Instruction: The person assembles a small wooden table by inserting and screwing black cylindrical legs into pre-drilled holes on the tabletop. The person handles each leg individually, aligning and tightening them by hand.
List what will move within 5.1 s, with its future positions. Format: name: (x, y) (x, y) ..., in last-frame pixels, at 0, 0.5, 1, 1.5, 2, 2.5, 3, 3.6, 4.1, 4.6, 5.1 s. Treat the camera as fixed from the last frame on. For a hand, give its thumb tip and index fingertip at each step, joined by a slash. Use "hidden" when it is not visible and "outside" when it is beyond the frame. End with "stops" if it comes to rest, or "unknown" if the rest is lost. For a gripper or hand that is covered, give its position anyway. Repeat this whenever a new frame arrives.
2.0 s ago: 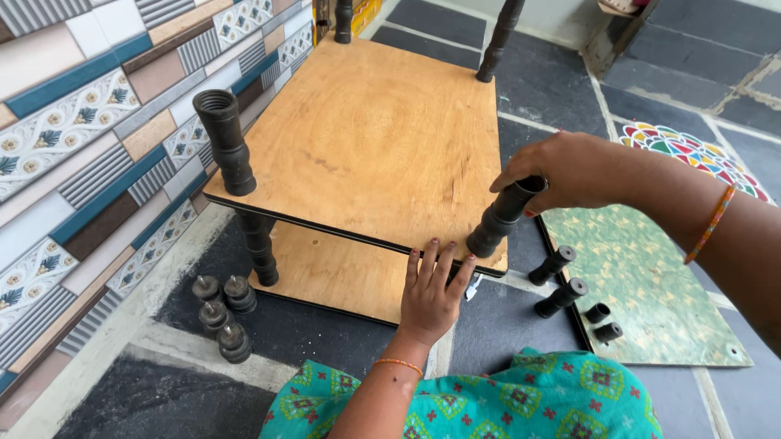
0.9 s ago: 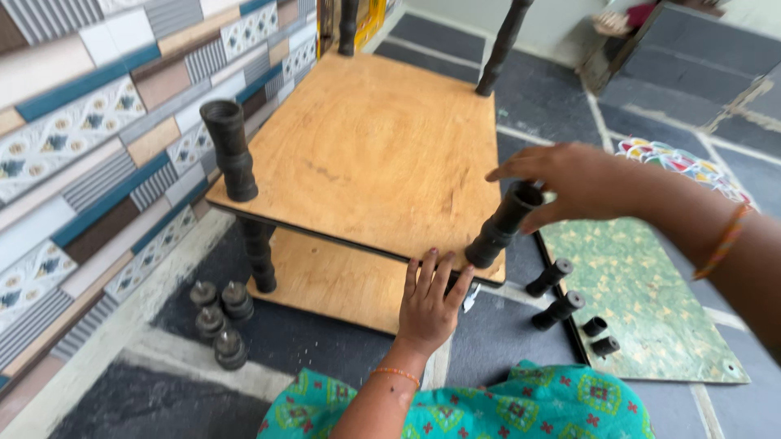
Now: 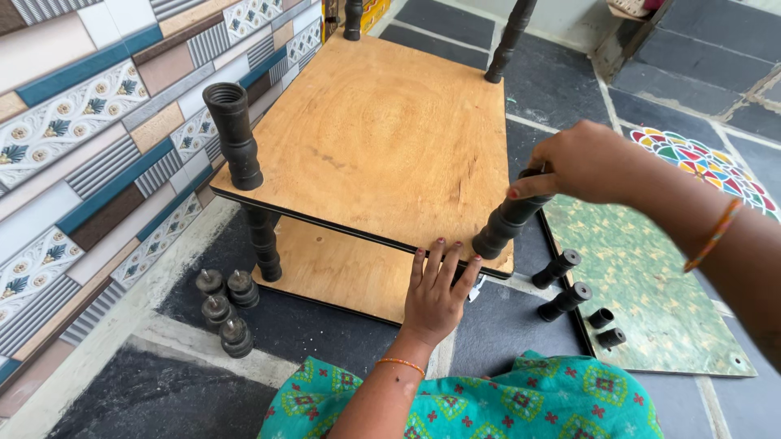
two-tier wooden table: (377, 138) (377, 138) (377, 138) (377, 138) (377, 138) (377, 138) (377, 138) (384, 139) (388, 131) stops
black cylindrical table leg: (509, 217) (512, 217) (512, 215) (515, 213) (518, 214) (518, 210) (522, 207) (524, 207) (542, 199) (547, 194) (546, 189)
right hand: (509, 197)/(542, 178) (521, 212)/(521, 173) (534, 220)/(508, 165) (516, 206)/(534, 169) (539, 207)/(526, 168) (523, 203)/(537, 163) (511, 210)/(530, 161) (499, 199)/(507, 198) (528, 194)/(539, 182) (535, 191)/(541, 181) (530, 177)/(539, 174)

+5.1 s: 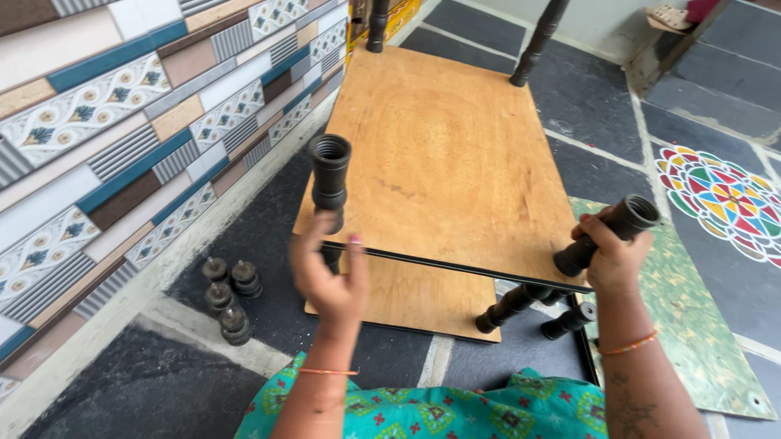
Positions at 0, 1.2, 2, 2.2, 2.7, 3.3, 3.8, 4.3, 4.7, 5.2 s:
two-tier wooden table: (437, 156) (454, 152) (456, 151) (451, 149) (435, 149) (440, 153) (430, 153) stops
black cylindrical table leg: (607, 235) (602, 234) (608, 222) (610, 222) (603, 219) (601, 231) stops
left hand: (354, 233)/(328, 217) (342, 168)/(319, 157) (353, 180)/(331, 168) (362, 197)/(352, 193) (357, 190)/(345, 187) (366, 193)/(348, 184) (381, 190)/(363, 189) (376, 218)/(356, 186) (300, 204)/(275, 174) (364, 219)/(320, 190)
right hand: (588, 220)/(598, 218) (582, 211)/(602, 215) (587, 201)/(605, 204) (585, 206)/(595, 208) (588, 197)/(606, 202) (592, 225)/(650, 231) (455, 185)/(457, 178) (413, 198)/(422, 184) (412, 208)/(417, 196) (647, 283)/(676, 277)

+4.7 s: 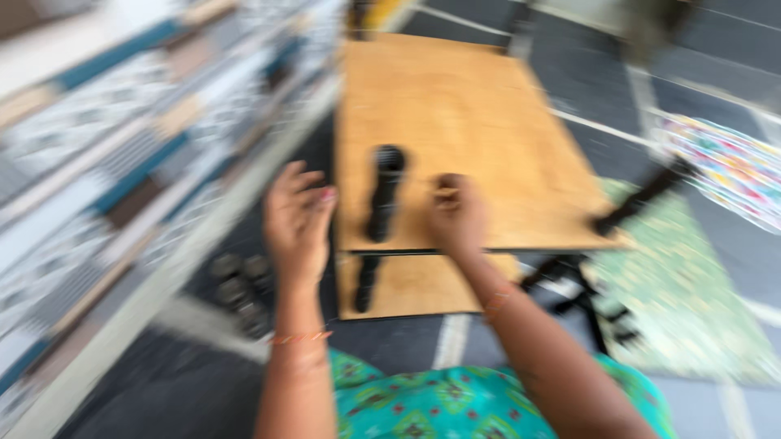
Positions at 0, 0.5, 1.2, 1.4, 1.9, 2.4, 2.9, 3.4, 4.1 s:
short black threaded connector: (626, 337) (643, 326) (669, 310) (677, 305) (592, 207) (467, 179) (399, 105) (385, 118) (383, 121)
short black threaded connector: (616, 313) (616, 313) (617, 316) (646, 307) (561, 235) (444, 221) (363, 217) hidden hidden
left hand: (330, 193)/(299, 163) (391, 203)/(347, 176) (383, 195)/(348, 176) (384, 194)/(351, 174) (494, 255)/(468, 220) (450, 233)/(434, 223) (392, 208)/(358, 178) (400, 205)/(371, 175) (401, 205)/(373, 177)
right hand: (435, 187)/(440, 175) (667, 243)/(696, 235) (600, 315)/(617, 302) (655, 287)/(678, 293) (579, 234)/(601, 204) (468, 199)/(479, 148) (425, 123)/(396, 77) (419, 134)/(387, 98) (414, 140)/(380, 103)

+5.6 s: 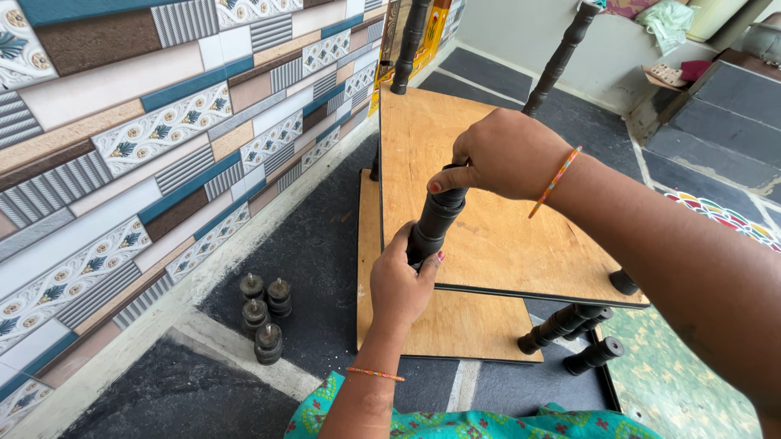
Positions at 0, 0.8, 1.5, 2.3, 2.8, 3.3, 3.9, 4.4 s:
right hand: (442, 193)/(468, 165) (444, 189)/(456, 166) (439, 194)/(470, 175) (427, 192)/(455, 178) (433, 208)/(438, 170) (455, 198)/(439, 172) (457, 204)/(437, 163) (437, 203)/(470, 181)

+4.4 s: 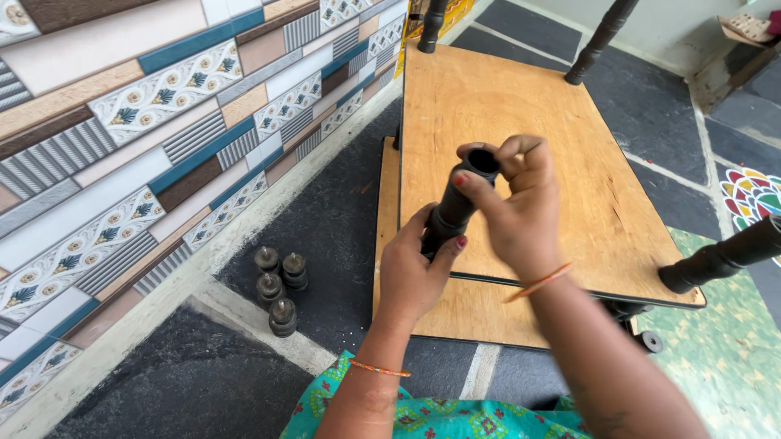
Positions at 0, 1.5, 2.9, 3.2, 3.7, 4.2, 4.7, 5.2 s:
two-tier wooden table: (525, 134) (525, 134) (525, 134) (525, 134) (525, 134) (525, 134) (539, 166) (527, 177)
black cylindrical table leg: (725, 256) (725, 256) (725, 256) (725, 256) (725, 256) (725, 256) (736, 270) (723, 281)
short black threaded connector: (480, 167) (479, 171) (480, 170) (478, 175) (473, 167) (464, 154) stops
left hand: (464, 237)/(437, 206) (465, 238)/(437, 207) (460, 241)/(434, 209) (462, 240)/(437, 209) (454, 236)/(428, 203) (454, 234)/(429, 203) (447, 237)/(424, 205) (448, 210)/(419, 192)
right hand: (457, 181)/(498, 156) (457, 179)/(500, 154) (455, 182)/(490, 161) (483, 185)/(490, 137) (453, 179)/(483, 190) (725, 271)/outside (660, 287)/(681, 279) (645, 276)/(673, 281)

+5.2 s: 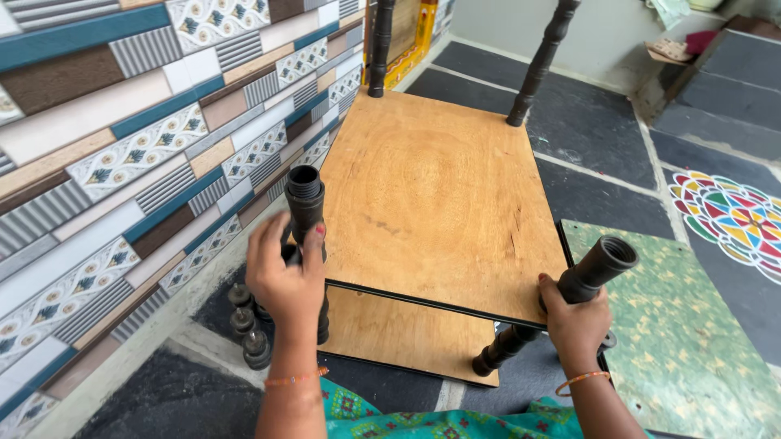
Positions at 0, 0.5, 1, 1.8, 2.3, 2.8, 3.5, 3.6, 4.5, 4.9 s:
short black threaded connector: hidden hidden hidden (678, 212) (653, 216) (633, 219) (643, 232) (646, 235) (637, 236) (644, 236)
left hand: (318, 224)/(285, 211) (331, 164)/(286, 174) (324, 173)/(281, 178) (710, 227)/(718, 176) (667, 242)/(695, 228) (654, 246)/(685, 223) (665, 236)/(644, 221) (659, 234)/(650, 224) (643, 233)/(641, 227) (649, 235)/(629, 214)
right hand: (543, 277)/(572, 280) (538, 271)/(572, 276) (538, 274)/(568, 274) (539, 286)/(572, 283) (538, 295)/(573, 279) (536, 297)/(550, 280) (541, 296)/(572, 281) (540, 296)/(572, 284) (539, 297)/(571, 287) (539, 298)/(570, 290)

